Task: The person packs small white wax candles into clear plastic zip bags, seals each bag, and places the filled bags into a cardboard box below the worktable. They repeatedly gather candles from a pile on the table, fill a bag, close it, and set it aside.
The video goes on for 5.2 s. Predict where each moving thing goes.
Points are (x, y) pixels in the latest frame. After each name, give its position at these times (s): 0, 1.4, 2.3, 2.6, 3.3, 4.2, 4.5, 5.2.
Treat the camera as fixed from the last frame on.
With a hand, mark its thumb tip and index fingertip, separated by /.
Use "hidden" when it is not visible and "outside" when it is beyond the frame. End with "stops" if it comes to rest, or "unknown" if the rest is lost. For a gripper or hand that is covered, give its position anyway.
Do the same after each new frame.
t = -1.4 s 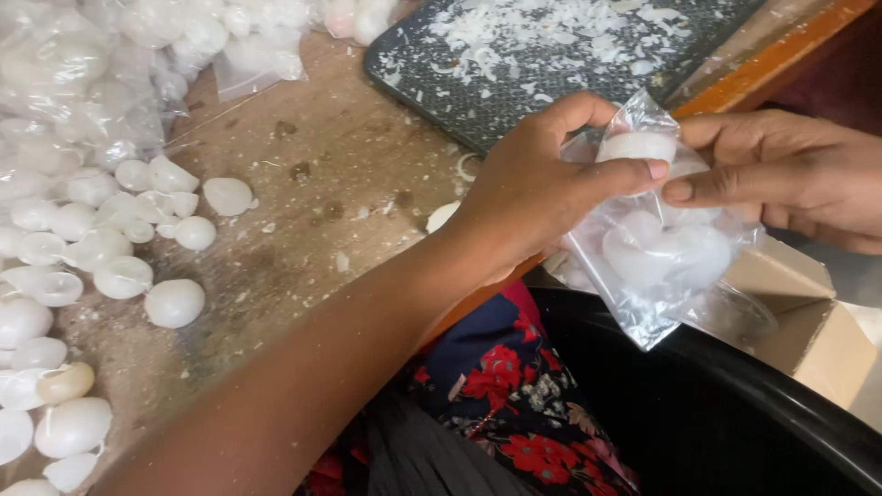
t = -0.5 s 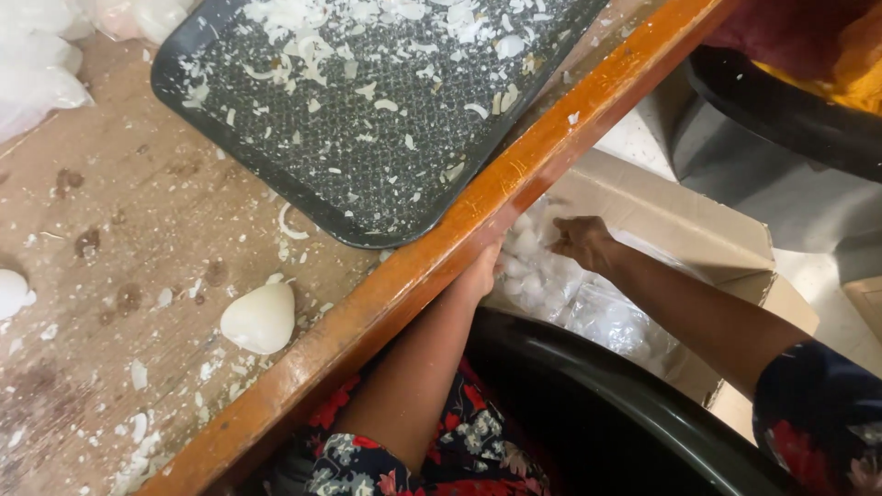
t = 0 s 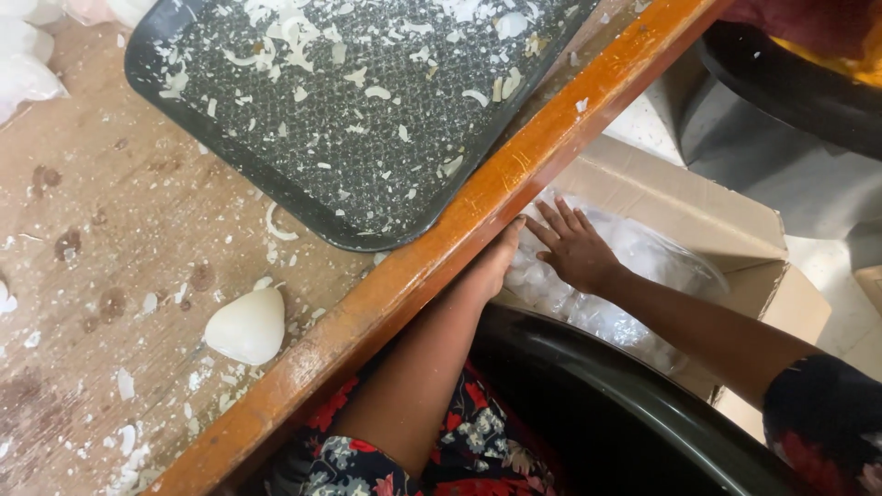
small zip bag with a row of white candles: (22, 77) outside (66, 110) (112, 160) (185, 207) (142, 201) (47, 160) (88, 181)
left hand: (522, 217)/(492, 208) outside outside outside outside outside outside outside
right hand: (540, 259)/(525, 219) outside outside outside outside outside outside outside

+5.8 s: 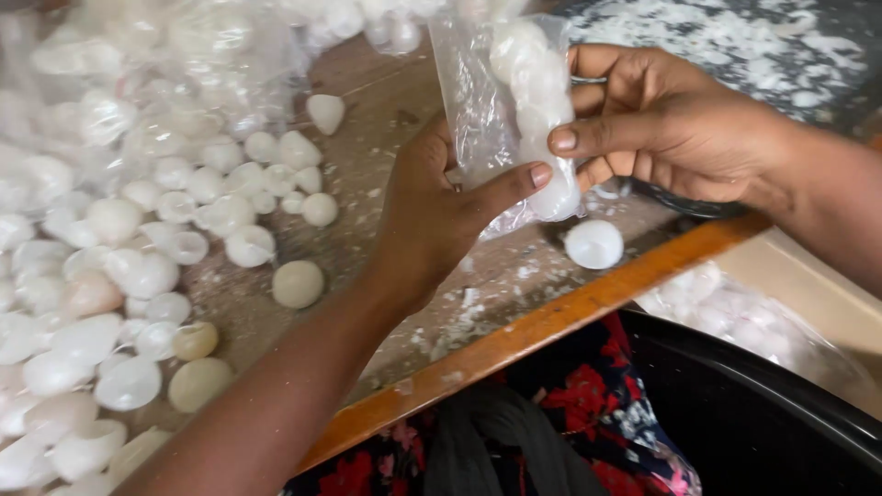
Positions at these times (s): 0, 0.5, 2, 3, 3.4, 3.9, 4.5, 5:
small zip bag with a row of white candles: (513, 117) (876, 252) hidden hidden hidden hidden hidden hidden
zip bag of white and pink candles: (511, 24) (511, 24) (511, 24) (484, 9) (432, 40) (427, 131) (403, 117) (375, 123)
left hand: (547, 177)/(520, 137) (881, 274)/(867, 201) (853, 270)/outside (385, 207)/(403, 196) (388, 210)/(407, 205) (387, 195)/(359, 155) (346, 144)/(315, 128) (293, 94)/(310, 99)
right hand: (562, 143)/(524, 98) outside/(870, 247) (756, 298)/(741, 281) (488, 32)/outside (448, 81)/(458, 41) (428, 53)/(464, 65) (425, 65)/(423, 65) (406, 19)/(387, 12)

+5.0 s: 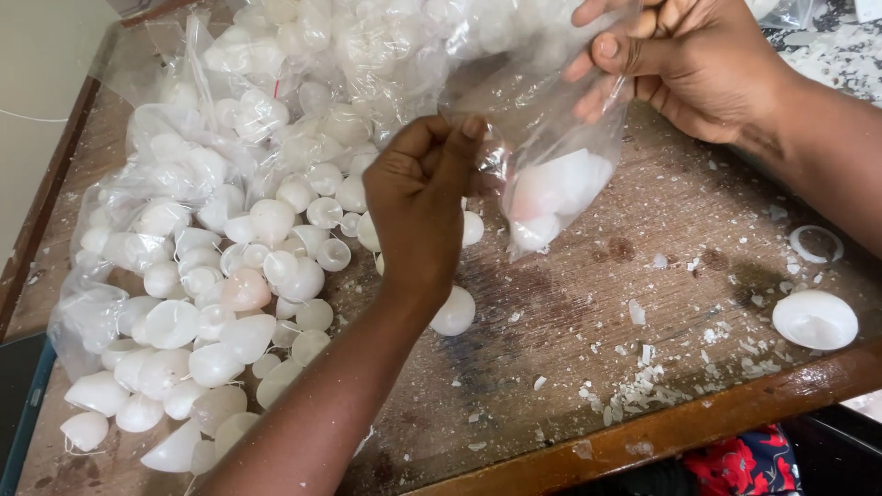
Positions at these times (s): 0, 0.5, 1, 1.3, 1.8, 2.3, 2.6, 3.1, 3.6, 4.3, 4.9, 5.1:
zip bag of white and pink candles: (549, 163) (517, 172) (526, 176) (531, 183) (532, 193) (532, 191) (534, 190) (537, 177) (538, 175) (546, 172) (575, 218) (581, 227)
left hand: (473, 129)/(483, 133) (454, 118)/(450, 125) (463, 143)/(459, 169) (463, 160)/(425, 122) (488, 143)/(462, 126) (528, 231)/(494, 159) (519, 247)/(492, 154) (523, 222)/(491, 127) (522, 221)/(493, 125) (524, 218)/(507, 129) (557, 286)/(549, 183) (564, 299)/(547, 211)
right hand: (596, 45)/(572, 36) (577, 75)/(561, 78) (587, 95)/(561, 65) (583, 87)/(576, 46) (564, 207)/(505, 145) (567, 193)/(511, 120) (583, 190)/(518, 116) (591, 200)/(563, 168) (585, 197)/(571, 169) (591, 194)/(564, 160) (639, 225)/(564, 187) (690, 219)/(601, 196)

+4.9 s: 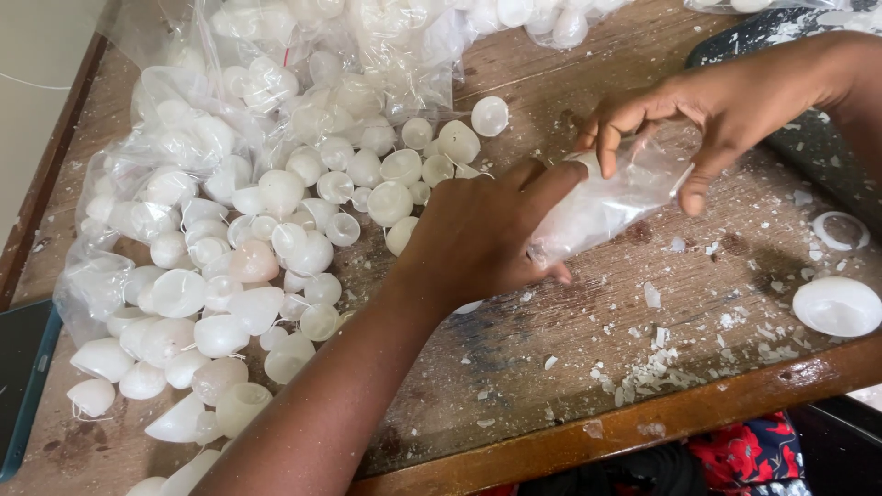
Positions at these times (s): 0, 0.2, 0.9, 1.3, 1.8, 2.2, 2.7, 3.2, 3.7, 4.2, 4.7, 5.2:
zip bag of white and pink candles: (601, 204) (606, 214) (600, 221) (603, 224) (613, 242) (619, 243) (603, 235) (621, 218) (824, 287) outside outside outside
left hand: (578, 276)/(575, 166) (586, 289)/(571, 196) (549, 197)/(526, 195) (540, 211)/(529, 178) (558, 228)/(550, 202) (597, 268)/(554, 195) (577, 233)/(560, 224) (594, 264)/(547, 151) (783, 349)/(724, 281) outside outside (846, 334)/(839, 328)
right hand: (667, 214)/(587, 172) (721, 209)/(627, 182) (622, 167)/(587, 146) (607, 179)/(580, 165) (634, 202)/(579, 172) (650, 219)/(596, 189) (633, 198)/(583, 179) (637, 234)/(565, 172) (866, 330)/(762, 207) outside outside outside

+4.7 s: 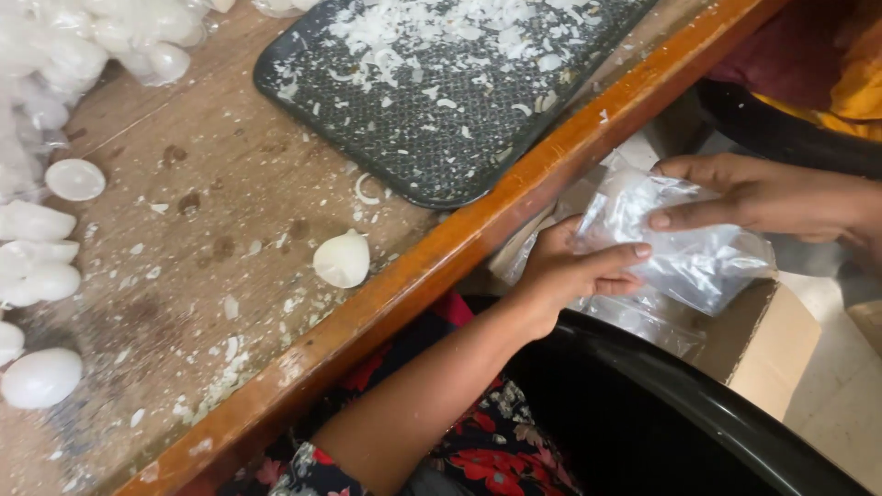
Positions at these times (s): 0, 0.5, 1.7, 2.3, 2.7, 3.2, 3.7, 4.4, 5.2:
zip bag of white and pink candles: (664, 237) (604, 256) (603, 269) (590, 228) hidden hidden hidden hidden hidden
fuller zip bag of white candles: hidden hidden hidden hidden hidden hidden (127, 32) (133, 122) (179, 115)
bunch of bagged white candles: hidden hidden (159, 34) (159, 34) (159, 34) (159, 34) (144, 18) outside outside
left hand: (640, 252)/(632, 231) (553, 242)/(553, 239) (571, 241)/(572, 239) (627, 266)/(621, 252) (207, 273)/(256, 231) (85, 262)/(100, 242) (134, 285)/(136, 261) (128, 269)/(126, 252) (136, 265)/(139, 259)
right hand: (655, 230)/(651, 186) (614, 237)/(607, 239) (588, 282)/(600, 235) (627, 254)/(593, 226) (349, 219)/(346, 186) (186, 43)/(171, 23) (209, 52)/(104, 2) (155, 53)/(139, 38) (140, 59)/(120, 56)

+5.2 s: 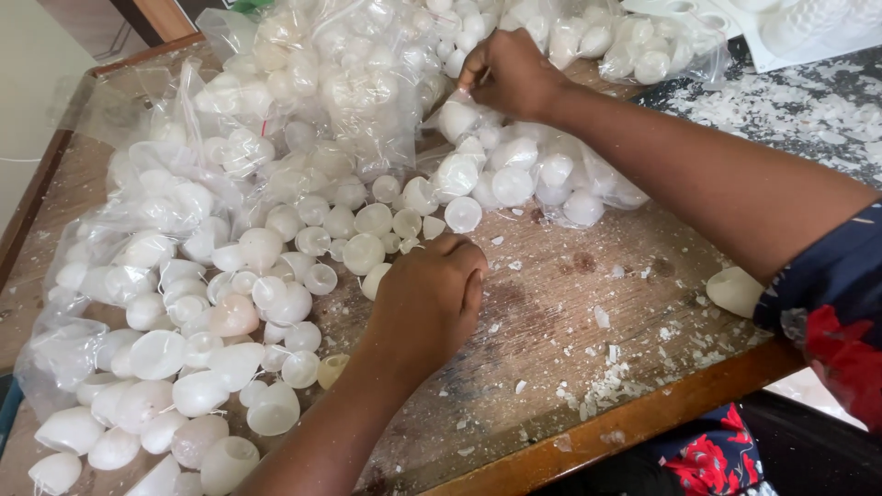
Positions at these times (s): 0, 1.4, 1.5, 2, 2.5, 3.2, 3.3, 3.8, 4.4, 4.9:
fuller zip bag of white candles: (482, 145) (499, 246) (501, 243) (506, 255) (525, 263) (524, 259) (521, 259) (510, 256) (515, 258) (532, 230)
left hand: (476, 278)/(477, 274) (451, 217)/(484, 215) (449, 218)/(479, 215) (479, 232)/(496, 223) (509, 250)/(508, 239) (507, 244)/(503, 233) (503, 238)/(499, 227) (491, 227)/(488, 217) (498, 231)/(495, 223) (507, 242)/(511, 238)
right hand: (476, 93)/(463, 88) (541, 178)/(534, 174) (542, 192)/(533, 181) (541, 221)/(524, 204) (546, 243)/(539, 230) (557, 215)/(555, 201) (556, 214)/(554, 198) (548, 194)/(546, 183) (532, 202)/(537, 204) (566, 74)/(542, 84)

